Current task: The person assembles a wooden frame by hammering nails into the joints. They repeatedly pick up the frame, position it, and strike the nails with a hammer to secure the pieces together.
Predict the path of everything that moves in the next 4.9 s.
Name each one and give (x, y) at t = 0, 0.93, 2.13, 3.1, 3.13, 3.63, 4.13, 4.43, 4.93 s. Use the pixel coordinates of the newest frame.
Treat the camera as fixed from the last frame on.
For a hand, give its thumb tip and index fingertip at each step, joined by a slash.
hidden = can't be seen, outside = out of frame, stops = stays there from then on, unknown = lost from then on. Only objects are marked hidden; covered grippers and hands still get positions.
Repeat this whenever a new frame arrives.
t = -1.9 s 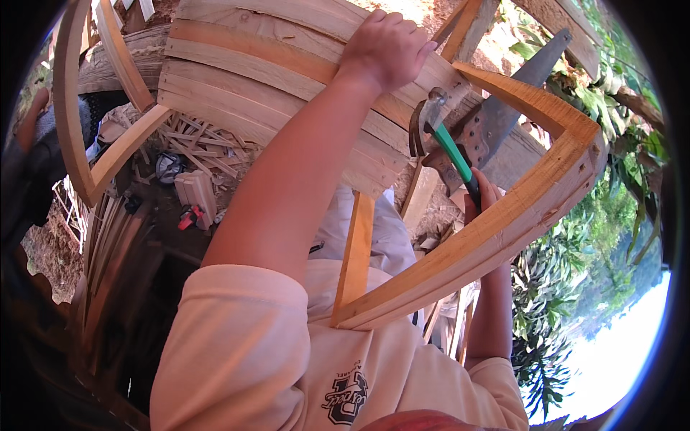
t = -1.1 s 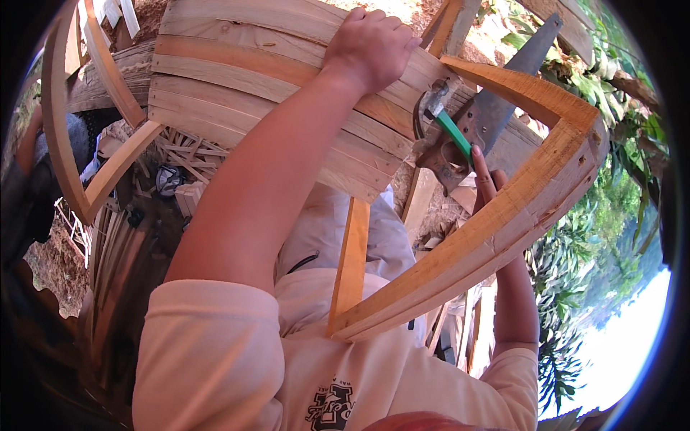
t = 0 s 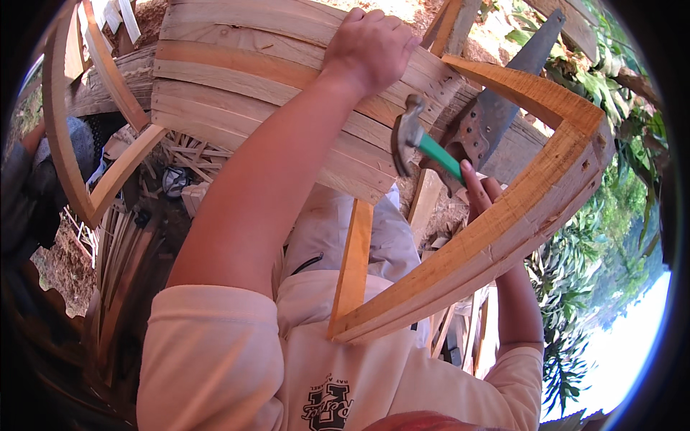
claw hammer with green and black handle: (436, 153) (454, 126) (467, 129) (473, 123) (473, 121) (479, 115) (493, 115) (491, 112) (467, 124)
right hand: (471, 186)/(467, 159) (466, 174)/(469, 159) (478, 172)/(483, 146) (484, 168)/(489, 142) (480, 167)/(484, 141) (484, 159)/(489, 139) (492, 163)/(494, 163) (493, 166)/(496, 165) (480, 169)/(483, 165)

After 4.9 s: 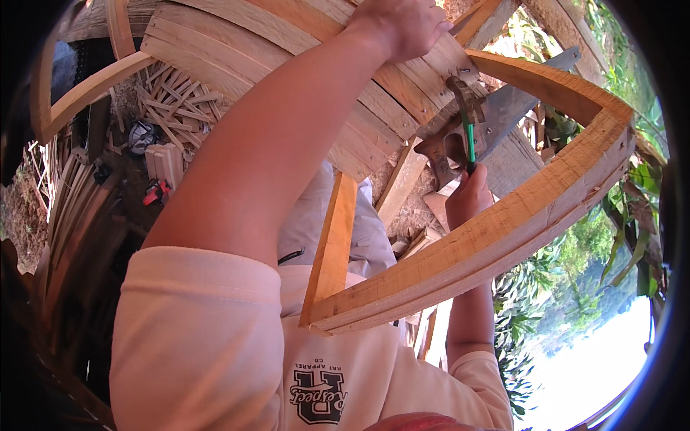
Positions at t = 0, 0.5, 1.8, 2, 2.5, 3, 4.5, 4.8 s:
claw hammer with green and black handle: (469, 129) (496, 143) (459, 170) (429, 157) (467, 269) (443, 255) (475, 242) (476, 239)
slatted wooden frame: (316, 67) (310, 67) (312, 68) (316, 63) (288, 27) (265, 19) outside outside
left hand: (447, 25)/(432, 23) (444, 21)/(429, 21) (443, 17)/(428, 17) (447, 21)/(433, 17) (459, 4)/(448, 50) (444, 152)/(418, 110) unknown
right hand: (473, 176)/(476, 173) (477, 186)/(480, 177) (448, 206)/(453, 198) (432, 199)/(436, 193) (443, 287)/(437, 284) (464, 300)/(456, 293) (457, 250)/(445, 245) (454, 245)/(445, 243)

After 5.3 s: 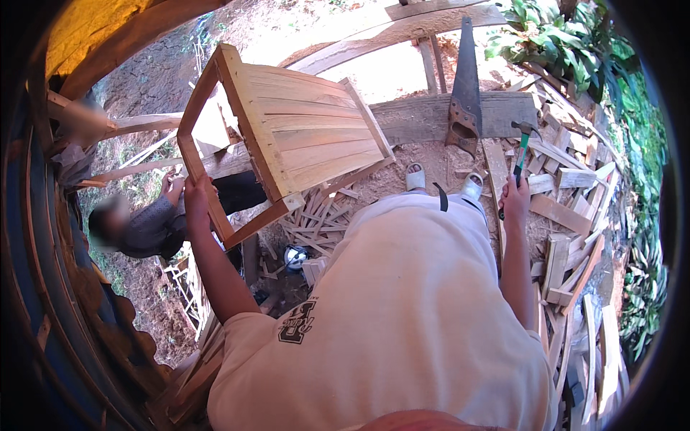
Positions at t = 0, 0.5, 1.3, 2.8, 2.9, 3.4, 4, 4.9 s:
claw hammer with green and black handle: (521, 157) (496, 114) (343, 95) (391, 80) (364, 133) (374, 109) (374, 118) (371, 120)
slatted wooden frame: (289, 131) (301, 121) (271, 134) (275, 141) (277, 140) (275, 141) (279, 141) (281, 148)
left hand: (204, 172)/(205, 174) (203, 157)/(204, 158) (205, 172)/(182, 164) (327, 196)/(276, 144) (326, 197)/(277, 145) (323, 196)/(273, 145) (321, 199)/(284, 157) (314, 195)/(288, 170)
right hand: (511, 175)/(509, 182) (485, 144)/(488, 151) (318, 159)/(345, 138) (403, 131)/(402, 148) (396, 162)/(398, 179) (391, 149)/(395, 170) (386, 163)/(386, 182) (362, 173)/(365, 187)

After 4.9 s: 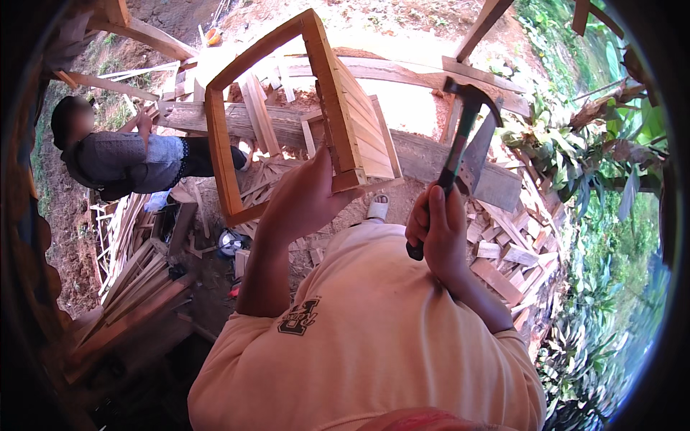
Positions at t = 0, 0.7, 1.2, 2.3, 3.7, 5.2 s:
claw hammer with green and black handle: (456, 151) (454, 181) (461, 170) (438, 169) (419, 202) (407, 132)
slatted wooden frame: (323, 127) (301, 127) (305, 126) (327, 124) (321, 120) (320, 122)
left hand: (356, 189)/(338, 152) (368, 191)/(334, 119) (362, 195)/(333, 127) (367, 183)/(342, 119) (360, 179)/(344, 135) (375, 200)/(333, 114)
right hand: (426, 188)/(421, 201) (453, 216)/(444, 225) (456, 212)/(450, 224) (448, 219)/(444, 234) (433, 248)/(433, 259) (421, 164)/(423, 182)

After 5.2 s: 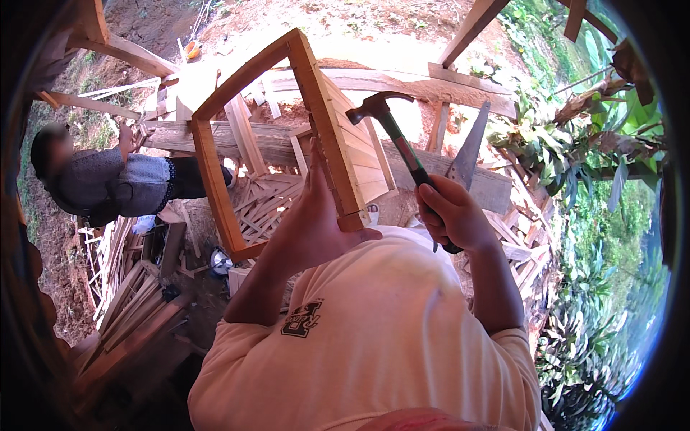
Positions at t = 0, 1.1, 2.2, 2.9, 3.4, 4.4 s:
claw hammer with green and black handle: (406, 153) (407, 164) (448, 104) (439, 105) (429, 111) (387, 138)
slatted wooden frame: (318, 149) (315, 140) (318, 138) (303, 153) (299, 150) (300, 148)
left hand: (379, 226)/(331, 139) (375, 223)/(321, 149) (378, 224)/(319, 141) (337, 173)/(310, 127) (331, 170)/(305, 127) (322, 164)/(300, 128)
right hand: (422, 186)/(424, 203) (420, 209)/(421, 224) (445, 146)/(442, 162) (439, 140)/(434, 160) (436, 151)/(432, 171) (387, 178)/(390, 190)

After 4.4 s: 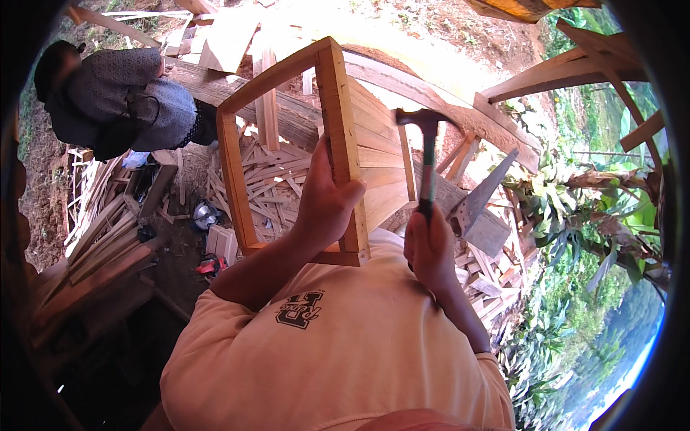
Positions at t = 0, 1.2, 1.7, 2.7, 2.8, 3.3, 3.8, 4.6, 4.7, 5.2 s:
claw hammer with green and black handle: (428, 172) (454, 129) (396, 134) (426, 134) (381, 130) (372, 138) (401, 130) (417, 122) (357, 137) (413, 127)
slatted wooden frame: (340, 156) (334, 158) (325, 160) (330, 154) (324, 154) (326, 157) (328, 155) (330, 155) (327, 156) (331, 163)
left hand: (359, 184)/(344, 133) (345, 176)/(324, 137) (352, 159)/(325, 107) (346, 157)/(327, 111) (344, 158)/(326, 113) (340, 157)/(324, 115) (338, 159)/(320, 117) (337, 156)/(322, 119) (334, 156)/(319, 119) (346, 169)/(323, 126)
right hand: (415, 213)/(413, 224) (440, 164)/(432, 177) (400, 173)/(401, 179) (395, 171)/(396, 176) (382, 163)/(387, 167) (374, 174)/(379, 181) (384, 172)/(385, 184) (383, 169)/(386, 177) (374, 174)/(380, 181) (398, 167)/(397, 177)

